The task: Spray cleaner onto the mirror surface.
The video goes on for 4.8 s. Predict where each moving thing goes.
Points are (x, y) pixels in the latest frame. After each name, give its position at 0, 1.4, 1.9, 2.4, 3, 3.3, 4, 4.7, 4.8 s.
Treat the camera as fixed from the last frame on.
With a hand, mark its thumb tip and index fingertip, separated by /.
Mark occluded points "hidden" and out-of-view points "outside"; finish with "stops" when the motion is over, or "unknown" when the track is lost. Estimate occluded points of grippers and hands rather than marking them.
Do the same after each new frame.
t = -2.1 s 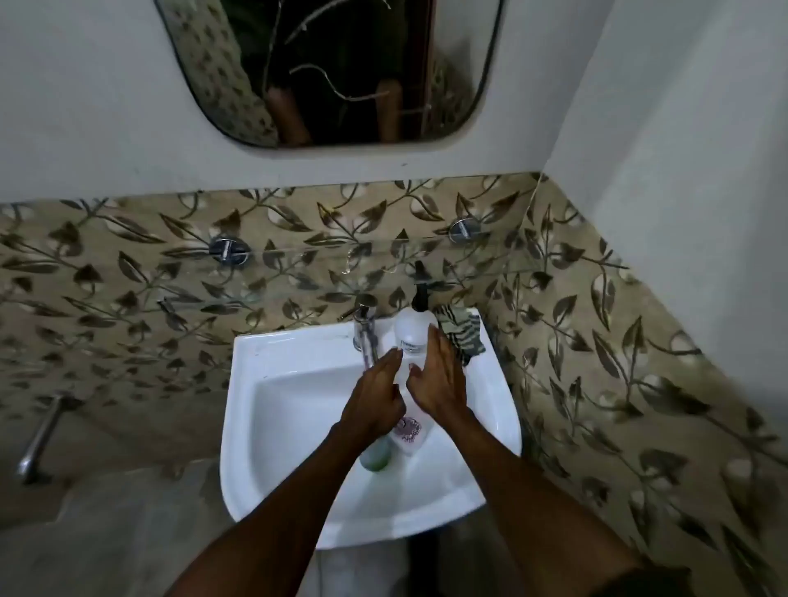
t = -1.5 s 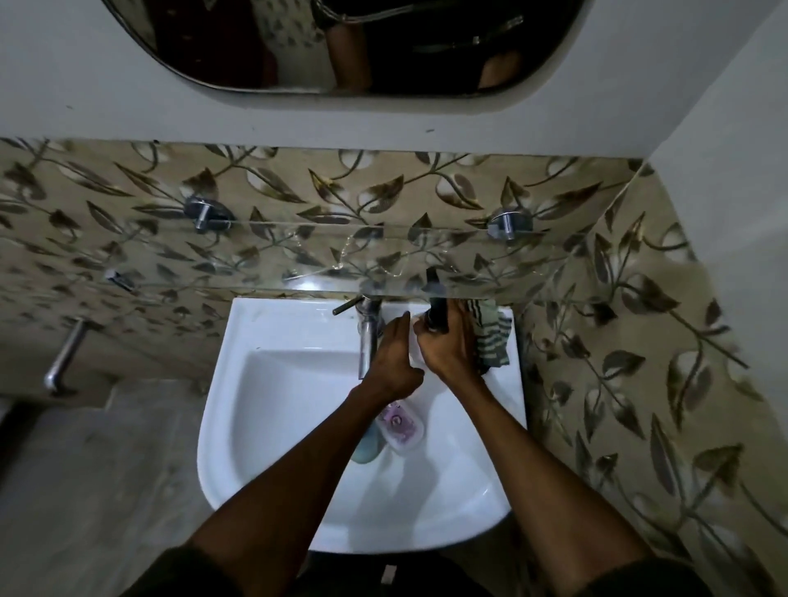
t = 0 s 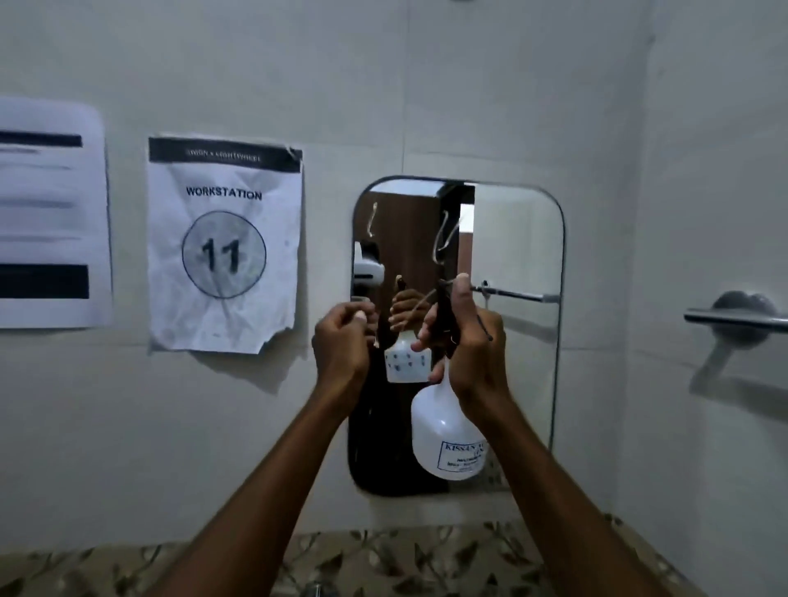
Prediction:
white spray bottle with black trigger: (449, 412) (506, 357) (592, 357) (559, 402) (588, 428) (617, 431) (557, 530) (631, 514) (617, 517)
left hand: (361, 317)/(376, 310) (336, 279)/(360, 274) (338, 274)/(360, 271) (338, 282)/(359, 275) (337, 308)/(354, 298) (335, 314)/(351, 306) (332, 369)/(351, 363) (336, 378)/(355, 370) (335, 378)/(354, 370)
right hand: (462, 276)/(424, 327) (529, 239)/(492, 270) (625, 248)/(582, 271) (561, 285)/(522, 311) (593, 317)/(560, 346) (639, 325)/(599, 345) (517, 394)/(498, 440) (635, 395)/(599, 413) (622, 396)/(586, 414)

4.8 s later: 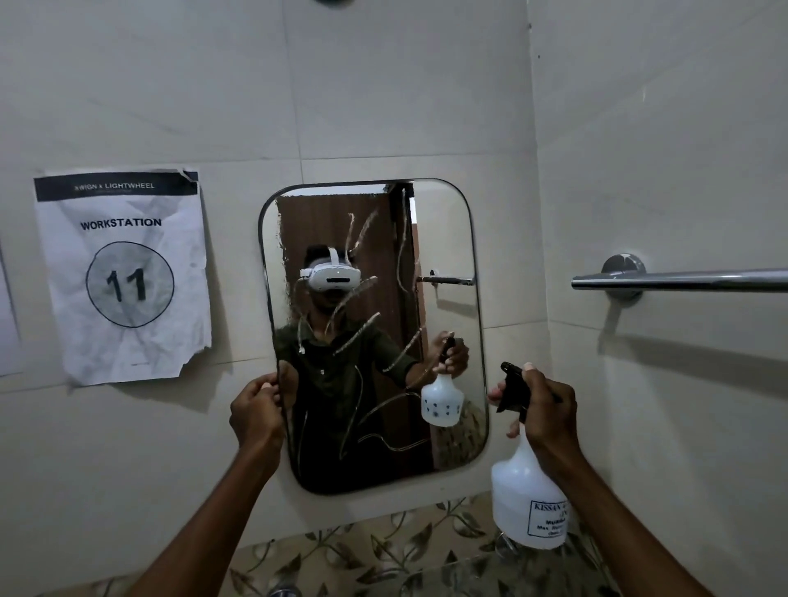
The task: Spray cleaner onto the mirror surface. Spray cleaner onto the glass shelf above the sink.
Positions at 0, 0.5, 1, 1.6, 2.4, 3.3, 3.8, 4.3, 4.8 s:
white spray bottle with black trigger: (528, 479) (515, 500) (472, 590) (519, 577) (513, 595) outside outside outside outside
left hand: (264, 388)/(282, 378) (265, 403)/(281, 392) (271, 430)/(286, 420) (272, 435)/(288, 426) (274, 452)/(288, 442) outside outside outside outside
right hand: (529, 366)/(499, 388) (504, 379)/(477, 408) (436, 456)/(417, 489) (498, 441)/(476, 473) (491, 460)/(472, 494) outside outside outside outside

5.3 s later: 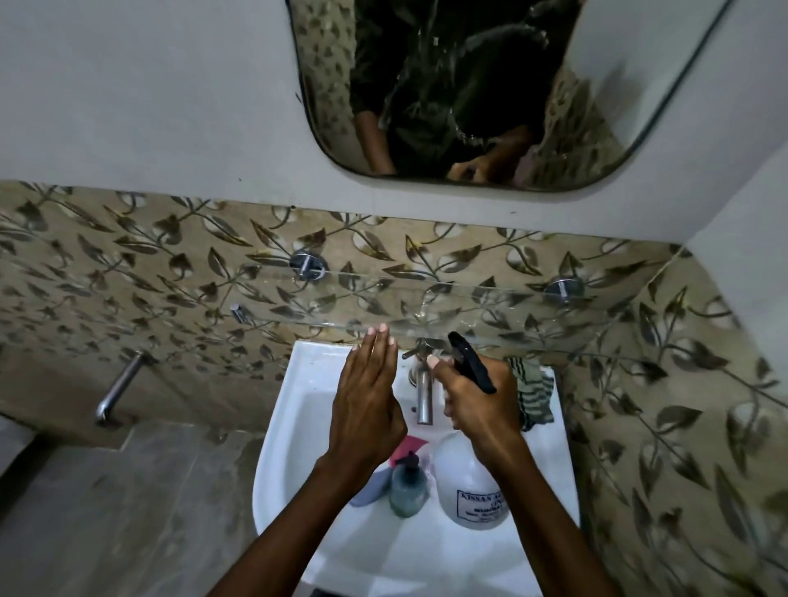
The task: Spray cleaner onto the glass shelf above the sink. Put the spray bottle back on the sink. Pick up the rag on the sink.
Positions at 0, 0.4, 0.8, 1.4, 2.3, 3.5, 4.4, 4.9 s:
white spray bottle with black trigger: (470, 465) (512, 472) (564, 485) (517, 482) (491, 394) (479, 378) (479, 378) hidden
green and black striped rag: (531, 391) (531, 391) (531, 391) (531, 391) (531, 391) (531, 393) (397, 484) (375, 349)
left hand: (381, 397)/(391, 338) (427, 391)/(451, 345) (476, 399)/(503, 355) (467, 424)/(506, 376) (472, 432)/(473, 380) (475, 442)/(481, 424) (392, 459)/(397, 498) (343, 340)/(390, 313)
right hand: (431, 358)/(443, 381) (490, 366)/(500, 396) (570, 369)/(571, 393) (527, 381)/(529, 402) (478, 402)/(484, 381) (527, 408)/(523, 405) (445, 452)/(400, 442) (438, 319)/(381, 301)

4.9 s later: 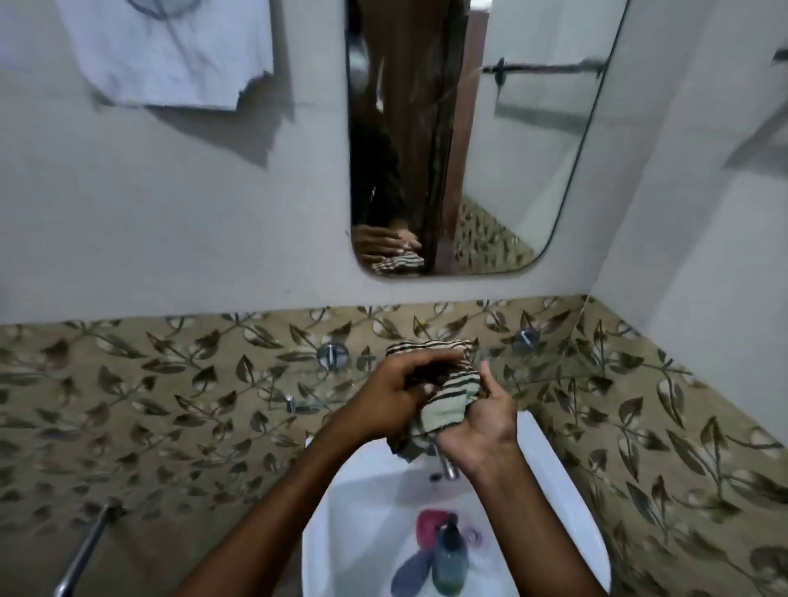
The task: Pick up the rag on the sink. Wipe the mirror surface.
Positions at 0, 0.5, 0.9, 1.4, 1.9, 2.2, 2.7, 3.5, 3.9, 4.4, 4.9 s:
green and black striped rag: (440, 391) (529, 133) outside outside outside outside outside outside outside outside outside
left hand: (421, 386)/(454, 357) (357, 57)/(340, 1) outside outside outside outside outside outside outside outside outside
right hand: (480, 358)/(439, 354) (608, 103)/(545, 84) outside outside outside outside outside outside outside outside outside

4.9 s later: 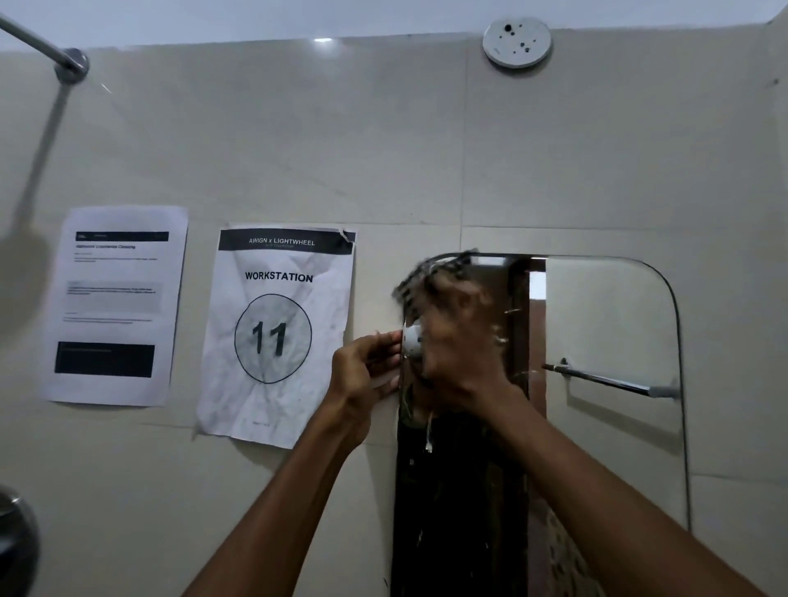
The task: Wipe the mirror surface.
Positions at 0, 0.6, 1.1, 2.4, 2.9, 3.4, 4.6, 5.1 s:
green and black striped rag: (440, 283) (490, 256) (568, 267) (438, 290) (583, 301) (677, 381) (410, 422) (398, 462)
left hand: (376, 336)/(406, 338) (375, 340)/(407, 338) (380, 339)/(410, 338) (376, 337)/(407, 338) (380, 349)/(404, 336) (378, 359)/(398, 340) (383, 379)/(401, 347) (381, 380)/(401, 350)
right hand: (422, 331)/(420, 282) (482, 297)/(477, 249) (536, 299)/(558, 254) (444, 339)/(427, 295) (541, 330)/(574, 287) (653, 407)/(683, 358) (410, 491)/(399, 429) (428, 538)/(397, 489)

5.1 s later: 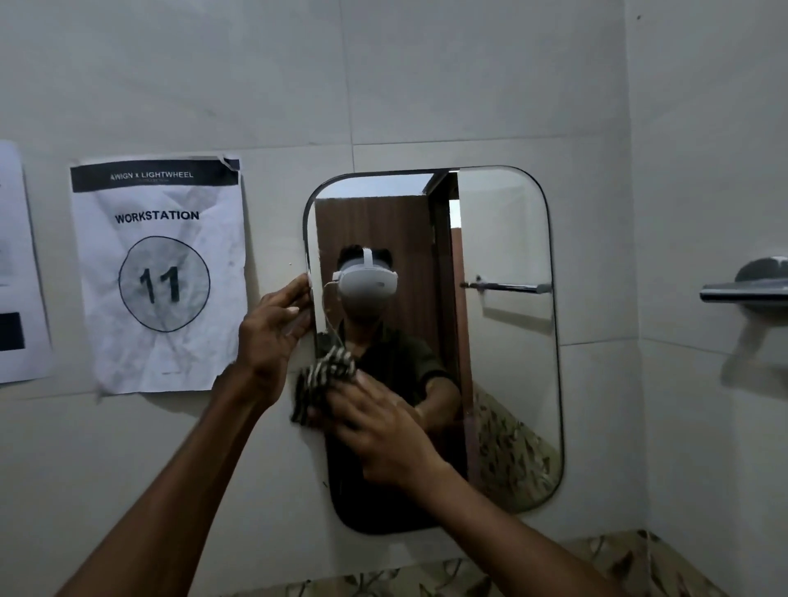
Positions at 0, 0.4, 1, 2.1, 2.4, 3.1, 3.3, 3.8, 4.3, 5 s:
green and black striped rag: (323, 384) (348, 349) (346, 452) (430, 442) (539, 417) (521, 503) (443, 505) (493, 485) (431, 470) (549, 392)
left hand: (290, 310)/(307, 279) (296, 357)/(309, 329) (314, 370)/(313, 324) (335, 439)/(320, 371) (332, 441)/(321, 372) (330, 450)/(325, 377) (320, 447)/(320, 373) (309, 449)/(324, 375) (299, 453)/(319, 377) (301, 377)/(325, 349)
right hand: (358, 441)/(324, 407) (365, 411)/(340, 370) (379, 511)/(347, 480) (449, 493)/(423, 451) (528, 452)/(532, 409) (521, 505)/(549, 488) (442, 499)/(466, 481) (487, 496)/(499, 462) (440, 485)/(426, 445) (554, 386)/(565, 385)

